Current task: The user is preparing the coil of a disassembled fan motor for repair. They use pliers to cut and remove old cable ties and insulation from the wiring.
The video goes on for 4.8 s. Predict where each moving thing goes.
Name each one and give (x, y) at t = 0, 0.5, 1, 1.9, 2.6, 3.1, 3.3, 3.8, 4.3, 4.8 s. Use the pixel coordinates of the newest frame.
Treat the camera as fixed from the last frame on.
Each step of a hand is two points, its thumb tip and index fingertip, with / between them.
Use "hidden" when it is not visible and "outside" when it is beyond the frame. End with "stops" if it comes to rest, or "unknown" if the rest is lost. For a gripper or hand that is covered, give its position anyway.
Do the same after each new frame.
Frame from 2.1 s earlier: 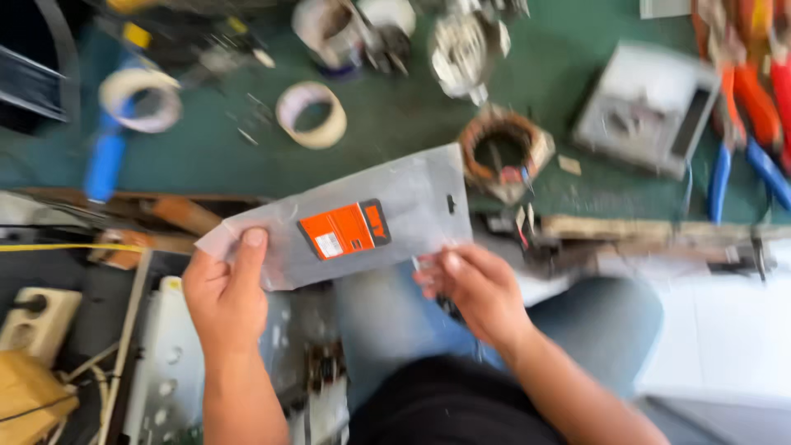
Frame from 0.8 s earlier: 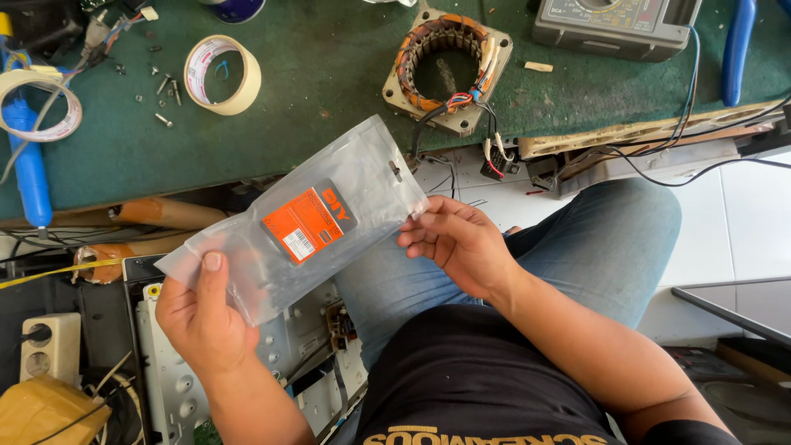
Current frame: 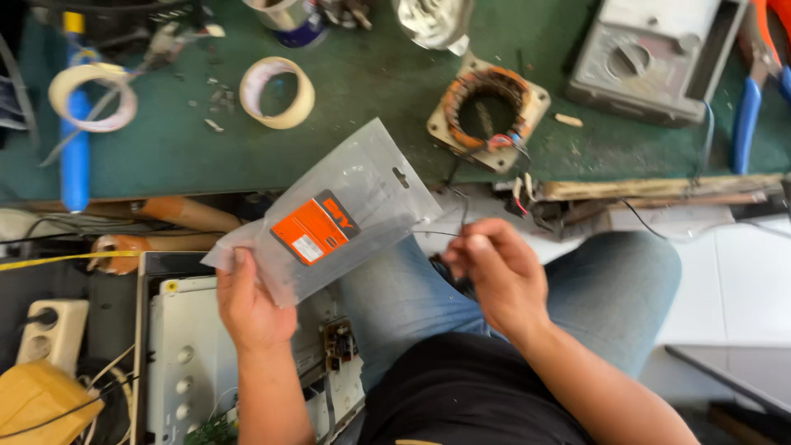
translucent plastic bag with orange label: (328, 216) (115, 146) (168, 108) stops
thin black cable tie: (439, 234) (427, 254) (414, 278) hidden hidden (519, 232) (500, 193) (480, 175) (479, 188) (479, 162)
left hand: (241, 246)/(248, 238) (82, 227)/(87, 202) (363, 248)/(375, 224) (461, 199)/(460, 173) (471, 134)/(489, 127) (480, 128)/(501, 122) (477, 123)/(507, 106) (478, 126)/(486, 132) (476, 136)/(489, 131) (475, 138)/(484, 99)
right hand: (474, 241)/(470, 240) (523, 234)/(522, 237) (466, 255)/(460, 265) (516, 211)/(524, 193) (503, 174)/(584, 51) (526, 212)/(513, 208) (497, 211)/(487, 213) (476, 186)/(474, 193) (490, 153)/(474, 159) (484, 164)/(470, 167)

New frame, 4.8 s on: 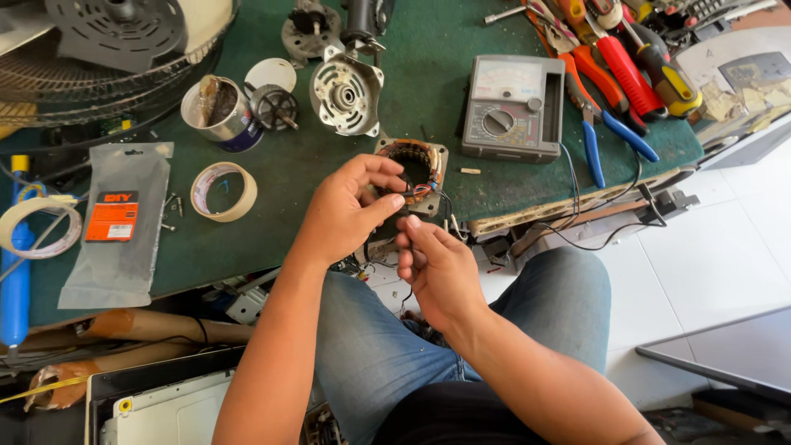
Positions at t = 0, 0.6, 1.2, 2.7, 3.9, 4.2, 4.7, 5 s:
thin black cable tie: (407, 219) (405, 224) (407, 207) (392, 198) (397, 202) (401, 172) (395, 188) hidden
left hand: (397, 201)/(397, 170) (396, 200)/(404, 190) (396, 198)/(402, 193) (389, 201)/(395, 195) (388, 201)/(402, 197) (386, 202)/(396, 203) (392, 208)/(390, 198) (391, 198)/(394, 211)
right hand: (410, 220)/(401, 224) (419, 248)/(409, 237) (415, 219)/(415, 219) (395, 191)/(396, 194) (401, 199)/(397, 198) (398, 183)/(395, 186) (405, 178)/(401, 178) (382, 192)/(381, 188)

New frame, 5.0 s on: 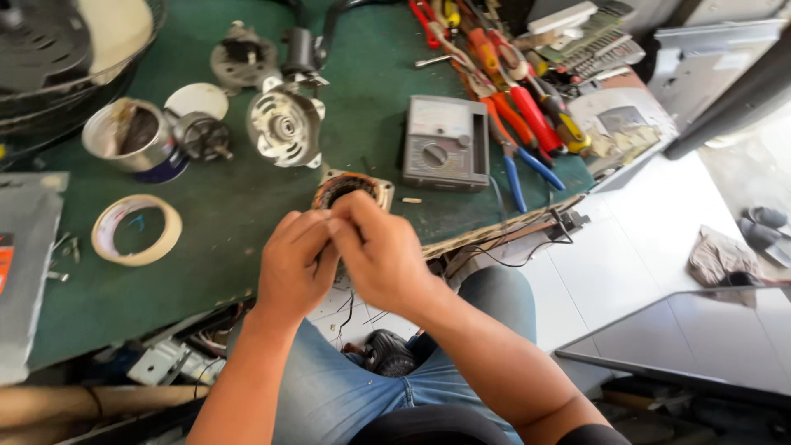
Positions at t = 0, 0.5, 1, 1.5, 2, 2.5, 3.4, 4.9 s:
blue-handled cutting pliers: (519, 161) (550, 151) (586, 140) (529, 210) (372, 274) (369, 264) (447, 277) (404, 285)
right hand: (332, 221)/(331, 217) (495, 146)/(505, 141) (596, 165)/(594, 165) (542, 215)/(524, 226) (386, 263)/(374, 298) (377, 245)/(380, 288) (453, 277)/(456, 304) (394, 307)/(397, 304)

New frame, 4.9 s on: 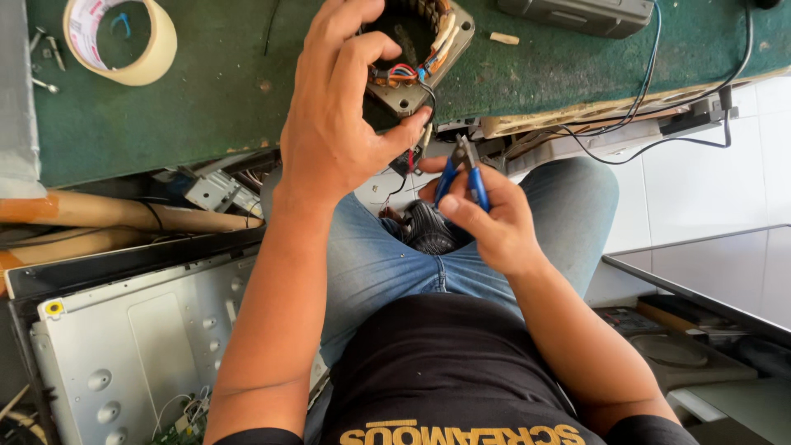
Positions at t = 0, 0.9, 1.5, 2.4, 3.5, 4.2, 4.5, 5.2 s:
blue-handled cutting pliers: (463, 173) (423, 233) (458, 206) (527, 156) (473, 122) (463, 124) stops
left hand: (424, 104)/(390, 55) (403, 103)/(403, 65) (423, 92)/(415, 62) (424, 82)/(419, 57) (427, 83)/(418, 66) (436, 83)/(425, 61) stops
right hand: (444, 200)/(449, 195) (399, 251)/(416, 243) (445, 222)/(442, 223) (489, 178)/(510, 174) (459, 133)/(490, 74) (448, 139)/(490, 72) (449, 139)/(487, 78) (444, 136)/(485, 76)

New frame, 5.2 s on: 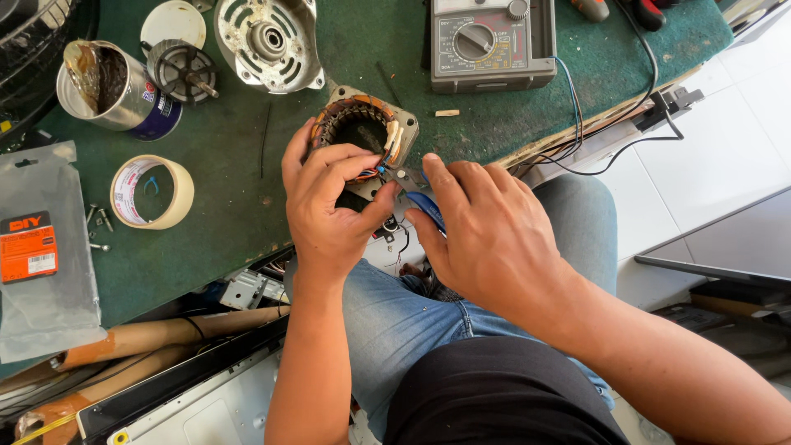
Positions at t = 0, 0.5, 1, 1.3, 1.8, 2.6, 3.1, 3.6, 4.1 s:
blue-handled cutting pliers: (419, 198) (434, 192) (501, 170) (515, 171) (511, 222) (506, 240) (473, 232) (464, 222) (452, 220)
left hand: (390, 173)/(376, 162) (396, 175)/(373, 162) (374, 148)/(374, 158) (334, 133)/(340, 134) (385, 222)/(379, 230) (357, 269)/(372, 254) (317, 188)/(293, 173) (403, 207)/(354, 164) (372, 181)/(330, 147)
right hand: (410, 211)/(428, 157) (426, 212)/(439, 163) (489, 191)/(503, 148) (501, 195)/(518, 151) (507, 237)/(487, 207) (513, 252)/(479, 229) (487, 227)/(471, 233) (490, 228)/(463, 240) (486, 221)/(446, 247)

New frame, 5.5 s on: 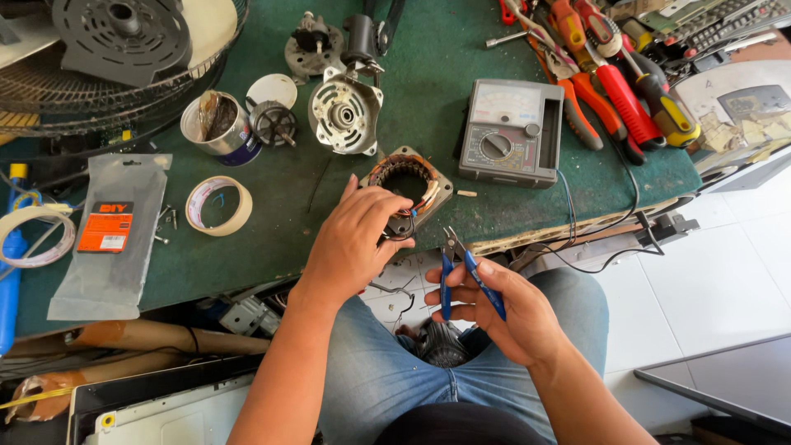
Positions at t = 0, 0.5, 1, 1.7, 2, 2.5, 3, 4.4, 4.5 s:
blue-handled cutting pliers: (461, 268) (446, 258) (450, 255) (443, 254) (440, 249) (439, 249) (444, 252) (597, 177) (623, 152)
left hand: (414, 245)/(407, 207) (413, 230)/(412, 206) (417, 209)/(414, 209) (411, 206)/(417, 202) (412, 215)/(414, 207) stops
right hand: (481, 266)/(452, 284) (467, 256)/(437, 276) (467, 246)/(439, 271) (461, 242)/(435, 271) (458, 241)/(435, 273) (455, 239)/(437, 272) (451, 234)/(455, 268) (583, 202)/(594, 189) (600, 172)/(621, 163)

